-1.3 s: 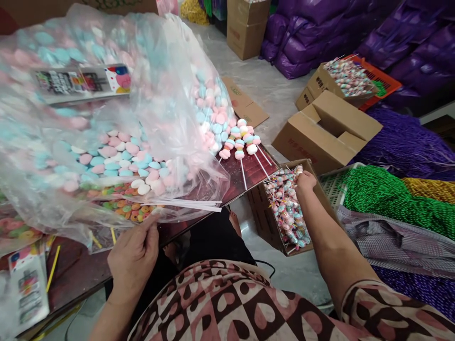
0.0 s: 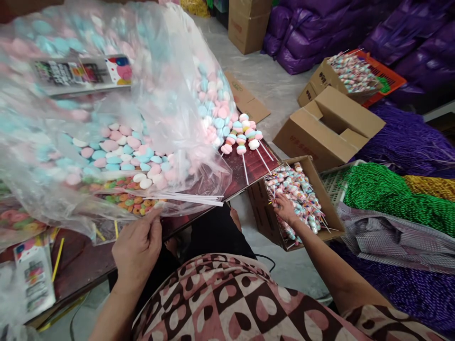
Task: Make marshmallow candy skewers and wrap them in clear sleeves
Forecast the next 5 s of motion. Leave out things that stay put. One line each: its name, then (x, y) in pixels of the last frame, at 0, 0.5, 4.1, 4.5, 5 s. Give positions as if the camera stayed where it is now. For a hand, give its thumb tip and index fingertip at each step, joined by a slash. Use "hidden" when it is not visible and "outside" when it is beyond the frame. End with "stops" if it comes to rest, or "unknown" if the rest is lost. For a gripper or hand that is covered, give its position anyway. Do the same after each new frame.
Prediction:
clear printed sleeve: (34, 277) (34, 277) outside (94, 269) (122, 254)
left hand: (156, 220)/(160, 207) (157, 220)/(161, 208) (10, 281)/(30, 272) (104, 269)/(116, 256) (117, 256)/(124, 262)
right hand: (274, 206)/(272, 200) (280, 195)/(283, 191) unknown

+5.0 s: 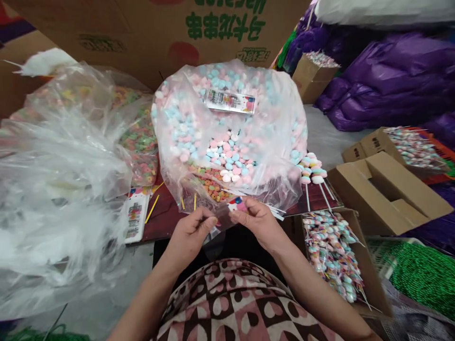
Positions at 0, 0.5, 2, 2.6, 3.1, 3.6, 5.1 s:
clear printed sleeve: (225, 216) (229, 220) (225, 205) (220, 200) (216, 200) (212, 202) (219, 211)
pastel marshmallow skewer: hidden hidden (310, 172) (310, 173) (321, 174) (268, 201) (321, 170)
left hand: (214, 217)/(212, 225) (221, 217)/(218, 230) (214, 202)/(210, 210) (210, 201)/(209, 208) (204, 198)/(204, 205) (194, 203)/(199, 204) (208, 205)/(201, 207)
right hand: (232, 210)/(231, 208) (235, 212)/(237, 219) (306, 188)/(299, 187) (317, 193)/(312, 196) (331, 201)/(326, 201) (292, 211)/(288, 211) (359, 169)/(358, 175)

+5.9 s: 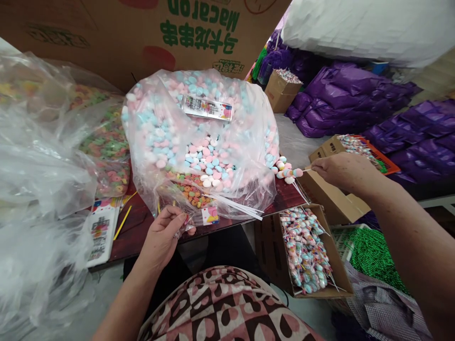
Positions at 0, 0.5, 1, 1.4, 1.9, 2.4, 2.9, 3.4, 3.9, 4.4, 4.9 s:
clear printed sleeve: (199, 219) (200, 218) (196, 216) (186, 212) (184, 221) (188, 217) (193, 220) (199, 224) (206, 224) (187, 208) (178, 205)
pastel marshmallow skewer: (290, 171) (289, 170) (294, 172) (300, 173) (232, 212) (234, 210) (233, 213) (231, 217) (221, 222) (192, 210) (183, 208)
left hand: (188, 214)/(180, 217) (188, 213)/(181, 216) (183, 212)/(178, 213) (174, 210)/(172, 211) (168, 218)/(168, 220) (171, 215)/(169, 217) (174, 217)/(172, 219) (181, 221)/(180, 224) (187, 219)/(188, 219) (171, 219)/(171, 187) (191, 204)/(188, 195)

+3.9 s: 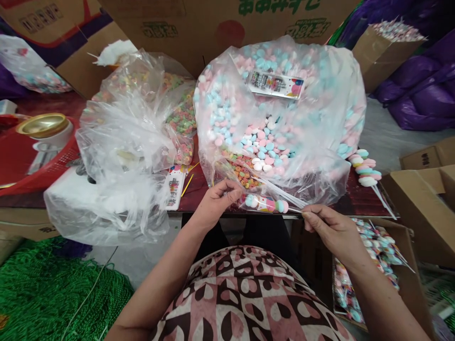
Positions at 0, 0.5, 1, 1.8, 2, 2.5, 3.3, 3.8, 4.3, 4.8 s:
clear printed sleeve: (255, 201) (242, 181) (234, 176) (234, 175) (232, 174) (227, 158) (233, 170) (232, 168) (242, 187) (237, 190)
pastel marshmallow skewer: (268, 204) (247, 183) (238, 180) (236, 178) (234, 177) (231, 165) (232, 169) (232, 168) (242, 188) (235, 192)
left hand: (241, 190)/(241, 191) (238, 182)/(233, 157) (250, 175)/(245, 168) (248, 175)/(245, 171) (248, 178)/(248, 173) (243, 184)/(251, 191) (231, 178)/(237, 172) (247, 187)/(248, 198) (241, 212)/(246, 223) (228, 213)/(234, 226)
right hand: (301, 212)/(299, 215) (276, 203)/(272, 203) (261, 209)/(253, 204) (255, 205)/(245, 201) (258, 204)/(250, 201) (256, 206)/(249, 209) (254, 208)/(248, 214) (239, 210)/(241, 229) (241, 196)/(233, 175) (217, 206)/(222, 192)

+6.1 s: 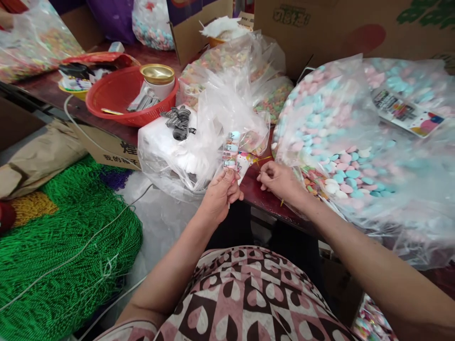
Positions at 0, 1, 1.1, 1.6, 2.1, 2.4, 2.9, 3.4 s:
clear printed sleeve: (231, 154) (273, 161) (272, 159) (305, 183) (288, 166) (285, 166) (287, 197) (267, 193)
pastel marshmallow skewer: (230, 158) (271, 163) (270, 163) (303, 185) (287, 168) (284, 169) (287, 197) (268, 193)
gold twist tie: (259, 173) (263, 177) (262, 177) (281, 207) (286, 189) (281, 187) (289, 194) (300, 202)
left hand: (238, 166)/(238, 178) (268, 173)/(266, 187) (268, 172)/(267, 187) (286, 197)/(278, 217) (285, 180)/(279, 195) (282, 182)/(275, 197) (282, 166)/(298, 182) (269, 158)/(292, 187)
right hand: (263, 174)/(260, 175) (272, 183)/(265, 184) (274, 181)/(269, 183) (286, 202)/(275, 189) (285, 185)/(282, 191) (283, 186)/(278, 191) (295, 181)/(290, 185) (298, 188)/(290, 194)

